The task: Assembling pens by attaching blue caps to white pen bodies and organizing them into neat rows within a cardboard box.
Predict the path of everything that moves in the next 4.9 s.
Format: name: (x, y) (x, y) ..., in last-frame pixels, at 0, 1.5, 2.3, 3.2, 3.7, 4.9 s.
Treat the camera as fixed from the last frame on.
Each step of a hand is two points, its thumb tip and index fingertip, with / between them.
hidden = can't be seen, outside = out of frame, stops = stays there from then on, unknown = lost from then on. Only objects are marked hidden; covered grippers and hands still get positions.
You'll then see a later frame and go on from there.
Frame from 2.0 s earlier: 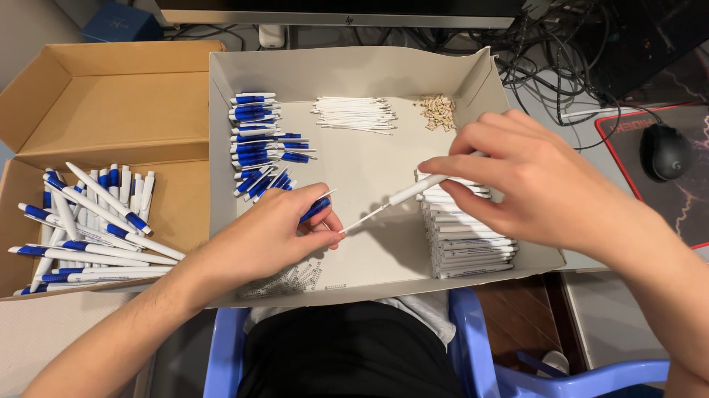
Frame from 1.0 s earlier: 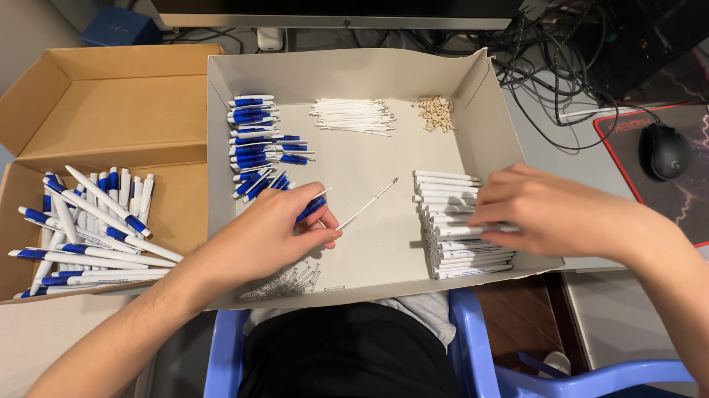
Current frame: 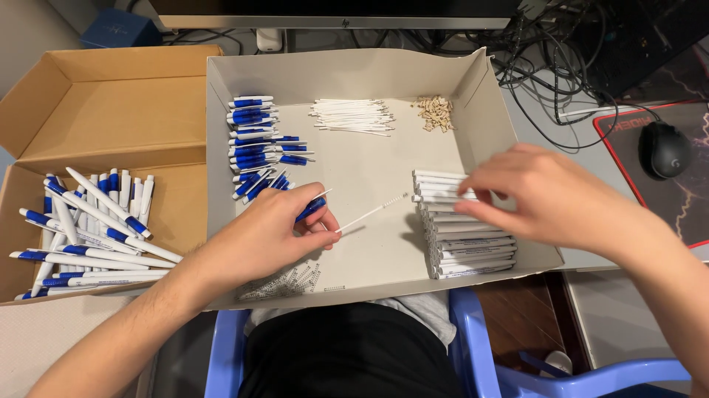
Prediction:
thin white ink refill: (371, 213) (299, 179) (358, 138) hidden hidden hidden
blue pen cap with clip: (311, 207) (227, 173) (253, 177) (312, 205) (329, 204) (248, 160)
left hand: (331, 235)/(299, 228) (250, 192)/(221, 197) (286, 196)/(270, 184) (316, 215)/(308, 201) (335, 210)/(350, 195) (253, 158)/(275, 145)
right hand: (461, 212)/(463, 199) (306, 275)/(310, 267) (357, 144)/(358, 148) (343, 184)/(318, 207) (344, 223)/(334, 228) (394, 145)/(400, 148)

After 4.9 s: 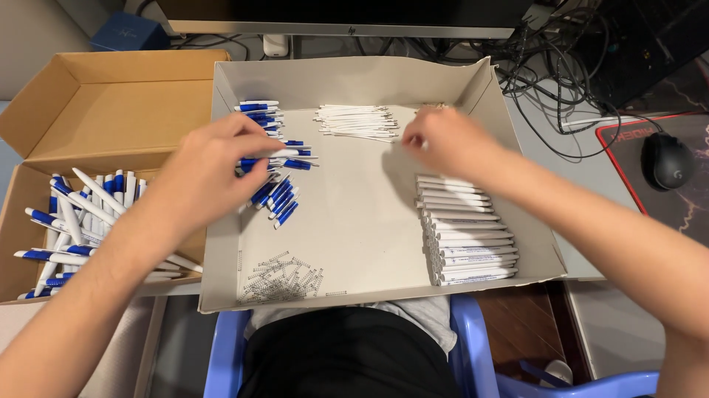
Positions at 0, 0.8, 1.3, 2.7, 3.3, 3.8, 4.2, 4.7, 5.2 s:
white pen barrel: hidden hidden hidden hidden hidden (144, 202) (172, 174) (374, 217) (385, 218)
blue pen cap with clip: hidden hidden hidden hidden hidden (134, 154) (39, 207) (304, 222) (327, 228)
left hand: (260, 161)/(282, 149) (233, 167)/(242, 159) (168, 115)/(182, 96) (194, 210)/(173, 203) (183, 200)/(190, 187) (146, 163)/(145, 141) (89, 194)/(41, 196) (318, 232)/(326, 219) (334, 237)/(338, 224)
right hand: (399, 151)/(405, 154) (442, 109)/(452, 116) (437, 105)/(439, 112) (427, 115)/(425, 117) (427, 116)/(424, 115) (429, 107)/(423, 109) (442, 110)/(429, 111) (411, 217)/(399, 203) (414, 217)/(411, 220)

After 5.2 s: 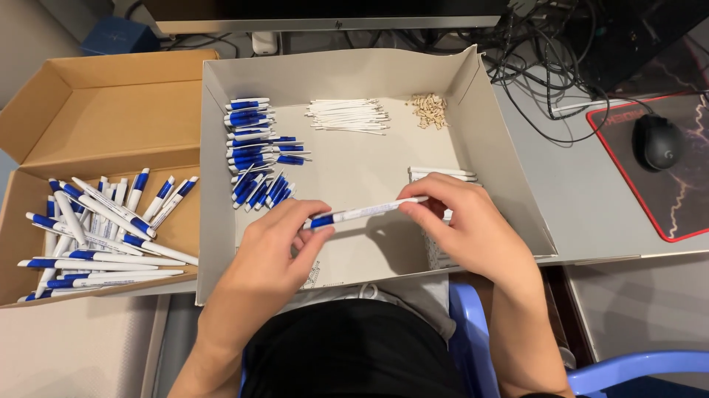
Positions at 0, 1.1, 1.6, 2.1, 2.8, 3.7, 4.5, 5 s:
right hand: (405, 206)/(402, 210) (400, 214)/(396, 210) (407, 201)/(422, 234) (411, 204)/(415, 229) (404, 208)/(404, 223) (399, 222)/(402, 221) (399, 224)/(391, 215) (401, 228)/(402, 226)

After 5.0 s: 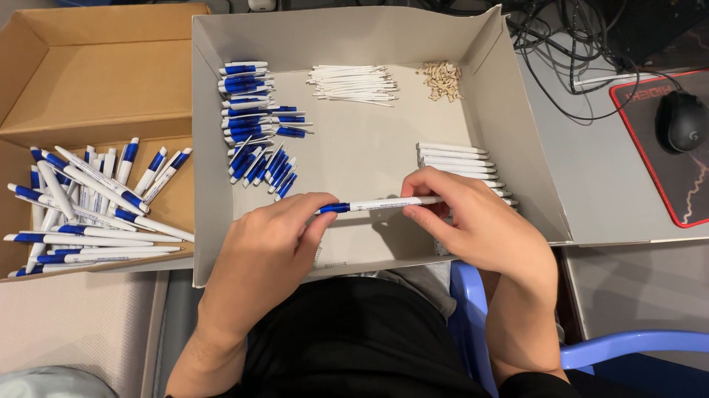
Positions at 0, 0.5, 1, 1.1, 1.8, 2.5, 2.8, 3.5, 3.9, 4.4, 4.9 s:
white pen barrel: (391, 202) (382, 207) (392, 207) (391, 206) (392, 205) (388, 208) (389, 207) (394, 209) (394, 210) (407, 196) (427, 187)
left hand: (328, 215)/(333, 209) (328, 216)/(330, 215) (328, 216)/(331, 211) (328, 216)/(331, 211) (326, 218)/(331, 212) (326, 218)/(331, 212) (326, 219)/(332, 213) (327, 219)/(334, 217) (327, 222)/(334, 215) (323, 215)/(319, 226) (320, 208)/(323, 200)
right hand: (410, 209)/(411, 207) (409, 204)/(401, 209) (409, 214)/(412, 214) (409, 215)/(411, 214) (406, 208)/(397, 199) (407, 210)/(402, 213) (405, 210)/(392, 201) (406, 215)/(401, 212) (405, 214)/(398, 209) (416, 204)/(411, 199) (439, 194)/(433, 181)

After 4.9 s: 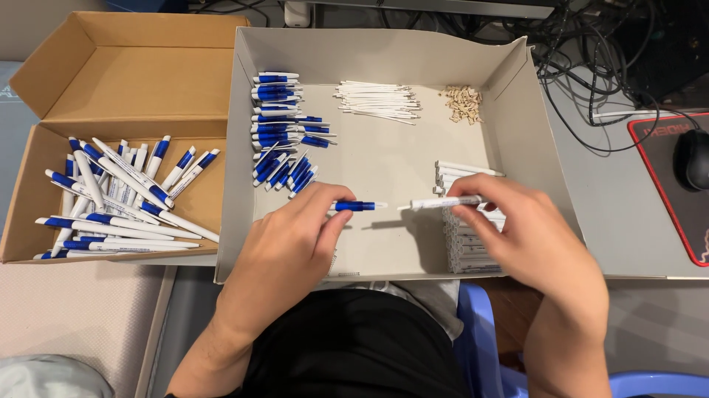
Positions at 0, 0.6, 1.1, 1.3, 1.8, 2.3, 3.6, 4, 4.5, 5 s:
white pen barrel: (446, 202) (409, 210) (441, 186) (453, 177) (461, 170) (487, 123) (477, 203) hidden hidden hidden
blue pen cap with clip: (356, 206) (380, 240) (378, 237) (377, 237) (376, 238) (375, 239) (373, 239) (375, 237) (315, 195) (308, 193)
thin white ink refill: (403, 208) (374, 223) (387, 210) (394, 205) (395, 203) (394, 200) (393, 201) (396, 205) (329, 159) (323, 150)
small metal spring: hidden hidden hidden hidden (413, 190) (409, 190) (408, 191) (418, 196) (414, 174) (326, 245)
left hand: (344, 214)/(346, 207) (367, 246)/(379, 230) (363, 243)/(368, 233) (362, 243)/(368, 234) (362, 244)/(362, 230) (361, 244)/(361, 231) (362, 243)/(360, 231) (362, 241)/(362, 228) (304, 207)/(305, 188) (295, 204)/(303, 184)
right hand: (458, 210)/(452, 197) (430, 211)/(422, 202) (466, 188)/(453, 174) (480, 177)/(469, 167) (488, 171)/(475, 160) (497, 133)/(492, 121) (500, 210)/(501, 212) (436, 177)/(434, 200) (419, 173)/(428, 180) (337, 243)/(327, 249)

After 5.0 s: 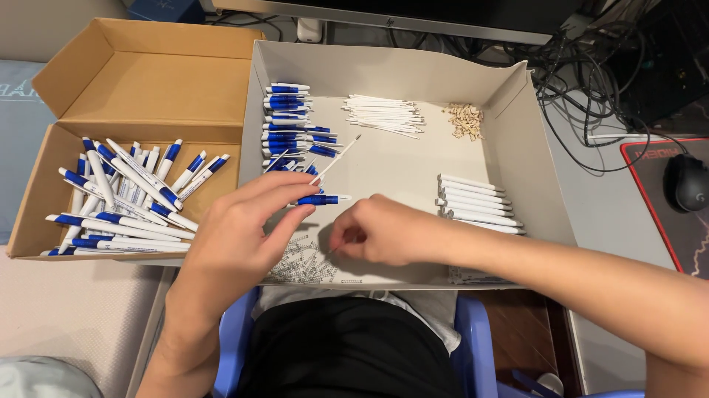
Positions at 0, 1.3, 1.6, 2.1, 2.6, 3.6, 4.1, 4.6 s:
blue pen cap with clip: (320, 199) (327, 210) (324, 212) (330, 192) (361, 194) (324, 174) hidden hidden
thin white ink refill: (336, 159) (389, 109) (381, 110) hidden hidden hidden hidden hidden
left hand: (307, 209)/(315, 190) (314, 217)/(323, 202) (315, 218)/(326, 202) (316, 198)/(327, 180) (353, 198)/(363, 186) (309, 180)/(319, 166) (258, 155)/(273, 163) (252, 155)/(269, 163)
right hand: (342, 250)/(332, 255) (406, 107)/(400, 111) (407, 110)/(411, 113) (379, 149)/(356, 178) (373, 205)/(357, 205) (400, 164)/(397, 166) (482, 107)/(477, 121) (474, 110)/(488, 118)

